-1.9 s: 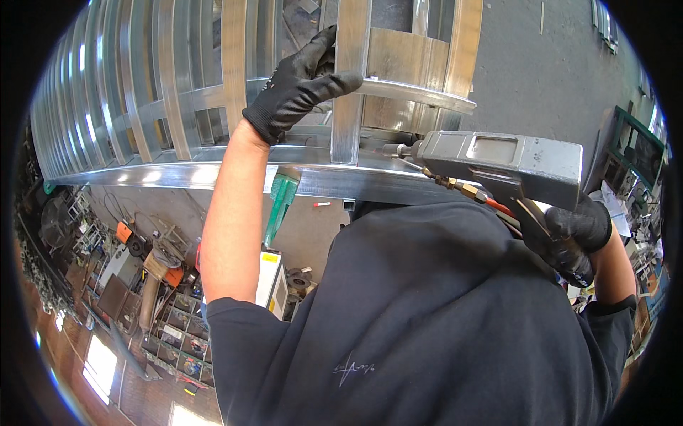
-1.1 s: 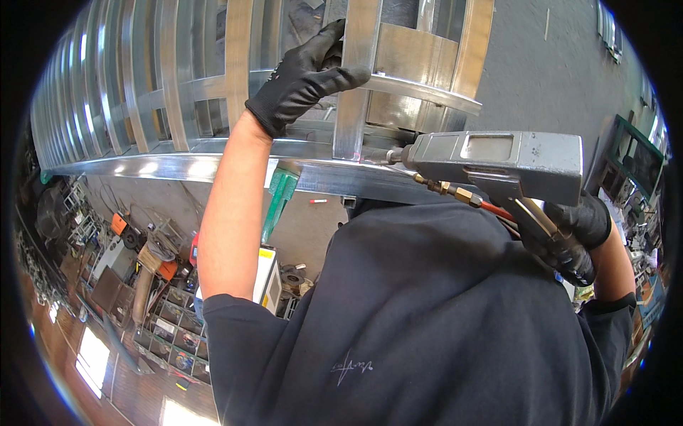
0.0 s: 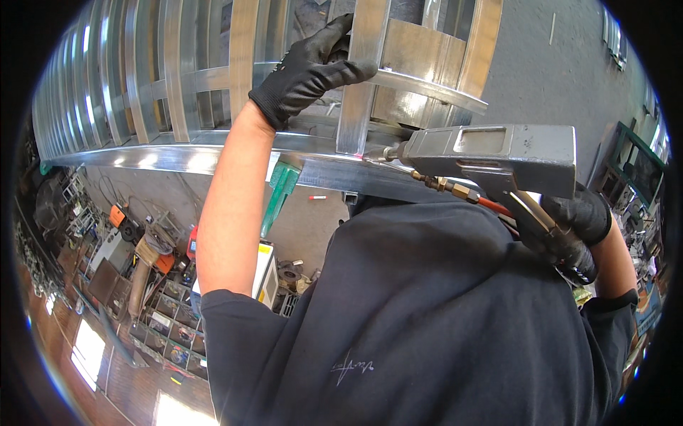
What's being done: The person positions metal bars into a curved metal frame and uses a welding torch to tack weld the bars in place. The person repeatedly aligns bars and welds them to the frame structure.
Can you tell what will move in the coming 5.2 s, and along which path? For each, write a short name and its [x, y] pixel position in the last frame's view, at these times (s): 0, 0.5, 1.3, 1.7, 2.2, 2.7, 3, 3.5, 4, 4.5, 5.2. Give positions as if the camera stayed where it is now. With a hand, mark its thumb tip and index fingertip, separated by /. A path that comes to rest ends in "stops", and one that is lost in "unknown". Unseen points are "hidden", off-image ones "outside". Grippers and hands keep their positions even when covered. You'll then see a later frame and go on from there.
handheld welding torch: [492, 155] [493, 156] [494, 159] [527, 181] [521, 162] [487, 133] [474, 122] [492, 124] [500, 125] [495, 124] [494, 129]
left hand: [380, 75]/[361, 16] [376, 73]/[367, 19] [373, 66]/[366, 20] [378, 73]/[361, 18] [372, 67]/[364, 17] [209, 174]/[199, 151] [245, 200]/[256, 185] stops
right hand: [542, 196]/[525, 223] [546, 207]/[521, 200] [544, 209]/[519, 191] [555, 235]/[544, 206] [554, 224]/[541, 194] [547, 177]/[528, 182] [541, 166]/[519, 182] [552, 172]/[539, 174] [550, 177]/[542, 175] [551, 179]/[542, 181] [548, 185]/[537, 175]

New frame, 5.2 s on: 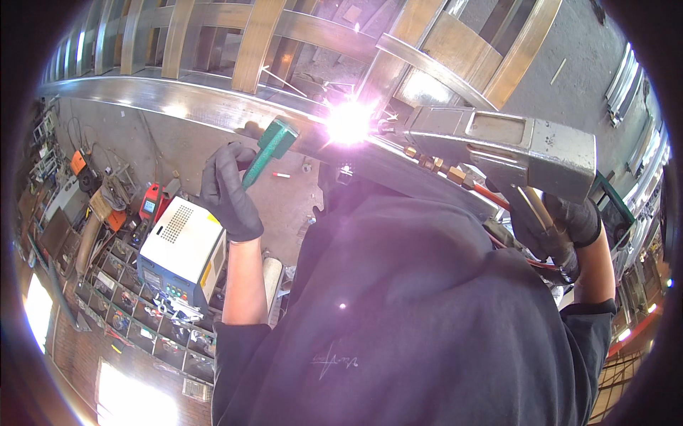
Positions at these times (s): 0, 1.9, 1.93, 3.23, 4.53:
handheld welding torch: [499, 144] [502, 159] [502, 159] [566, 146] [532, 169]
left hand: [225, 156]/[237, 144] [222, 157]/[235, 144] [222, 156]/[235, 144] [235, 151]/[240, 145] outside
right hand: [539, 208]/[529, 196] [536, 220]/[529, 202] [537, 220]/[529, 202] [592, 228]/[535, 184] [471, 308]/[487, 245]

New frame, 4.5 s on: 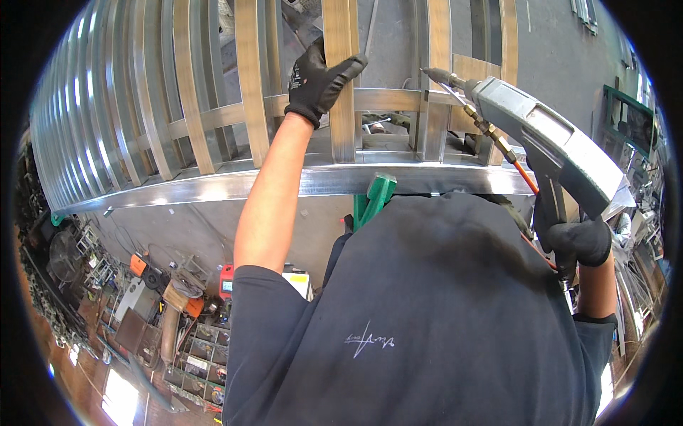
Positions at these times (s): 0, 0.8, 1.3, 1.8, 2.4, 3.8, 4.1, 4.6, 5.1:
handheld welding torch: [546, 142] [562, 164] [563, 170] [614, 169] [629, 176] [622, 185] [626, 179] [625, 200] [624, 190]
metal spacer plate with crossbar: [465, 98] [465, 98] [465, 98] [465, 98] [489, 110] outside outside outside outside
left hand: [364, 61]/[347, 42] outside outside [471, 120]/[474, 52] [475, 115]/[487, 66] [198, 10]/[183, 8] outside outside outside
right hand: [547, 242]/[541, 201] [550, 253]/[547, 203] [551, 254]/[551, 193] [583, 237]/[575, 202] [597, 234]/[594, 187] [591, 238]/[584, 196] [599, 240]/[593, 189] [595, 246]/[591, 198] [591, 250]/[585, 226]

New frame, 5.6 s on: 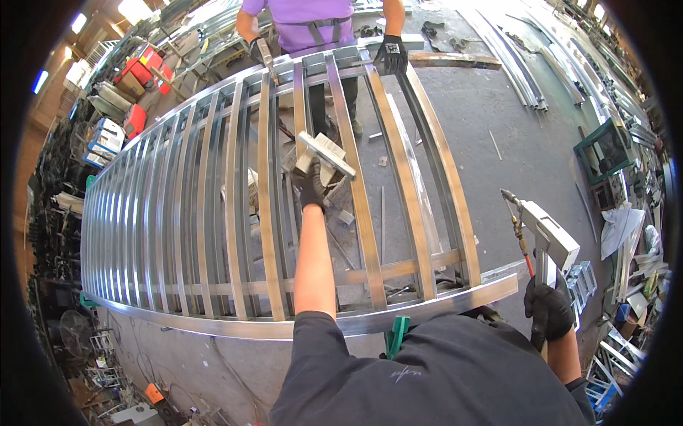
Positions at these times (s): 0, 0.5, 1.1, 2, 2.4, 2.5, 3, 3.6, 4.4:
handheld welding torch: [547, 234] [541, 227] [548, 234] [536, 236] [539, 235] [538, 233] [546, 234] [454, 295] [536, 232]
metal spacer plate with crossbar: [322, 157] [305, 155] [320, 157] [391, 235] [448, 239] [454, 234] [457, 231] [452, 233] [452, 233]
left hand: [309, 157]/[293, 158] [309, 155]/[298, 154] [311, 161]/[301, 161] [378, 223]/[370, 205] [444, 225]/[433, 209] [453, 220]/[441, 206] [451, 209]/[438, 192] [391, 260]/[358, 237] [432, 242]/[404, 213]
right hand: [540, 286]/[534, 289] [539, 289]/[537, 288] [538, 291]/[537, 290] [538, 291]/[529, 274] [538, 286]/[529, 266] [539, 284]/[531, 259] [545, 294]/[535, 257] [483, 322]/[476, 304] [538, 293]/[525, 261]

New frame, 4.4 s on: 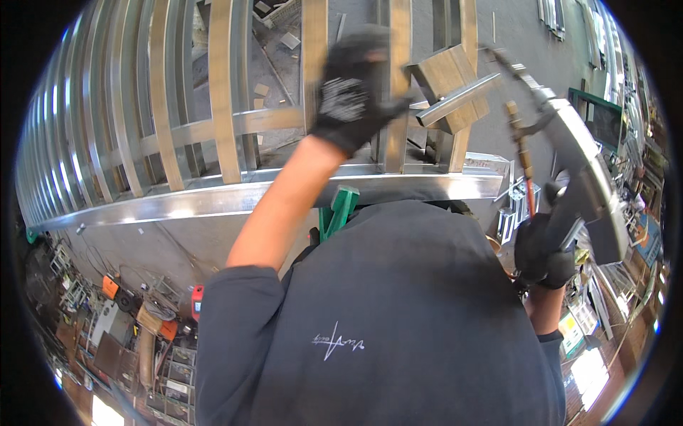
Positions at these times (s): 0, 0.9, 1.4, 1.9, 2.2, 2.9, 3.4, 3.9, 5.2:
handheld welding torch: [582, 170] [469, 43] [462, 46] stops
metal spacer plate with crossbar: [452, 92] [303, 198] [386, 196] [385, 151] [388, 122] [371, 130] [410, 127] [467, 140] [491, 1]
left hand: [415, 92]/[382, 34] [250, 187]/[240, 171] [368, 161]/[379, 143] [313, 71]/[313, 41] [321, 92]/[312, 70] [307, 89]/[312, 76] [317, 92]/[314, 75] [338, 104]/[298, 76] [328, 103]/[295, 72]
right hand: [549, 246]/[541, 187] [475, 73]/[458, 75] [411, 177]/[393, 135] [411, 178]/[406, 197] [404, 171]/[394, 159] [391, 164]/[390, 168] [425, 167]/[420, 178] [490, 181]/[473, 196] [529, 30]/[508, 37]

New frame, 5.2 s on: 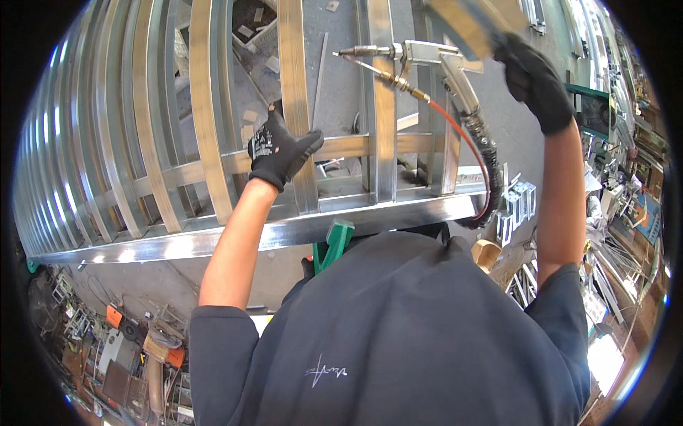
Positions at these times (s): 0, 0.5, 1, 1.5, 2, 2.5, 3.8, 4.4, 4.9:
handheld welding torch: [443, 59] [443, 59] [443, 59] [443, 59] [449, 61] [549, 112] [448, 175] [406, 162] [405, 159]
metal spacer plate with crossbar: [477, 17] [438, 33] hidden hidden hidden hidden [407, 29] hidden hidden
left hand: [317, 135]/[281, 104] [323, 135]/[272, 103] [319, 133]/[284, 107] [322, 132]/[280, 109] [325, 132]/[279, 102] [329, 130]/[284, 96] [329, 126]/[286, 108] [323, 133]/[282, 106] [326, 135]/[275, 100]
right hand: [517, 43]/[495, 52] [449, 8]/[450, 24] [457, 10]/[455, 21] [451, 10]/[454, 14] [478, 115]/[477, 105] [535, 172]/[536, 156] [485, 211]/[472, 190] [454, 196]/[444, 198] [451, 192]/[445, 200]

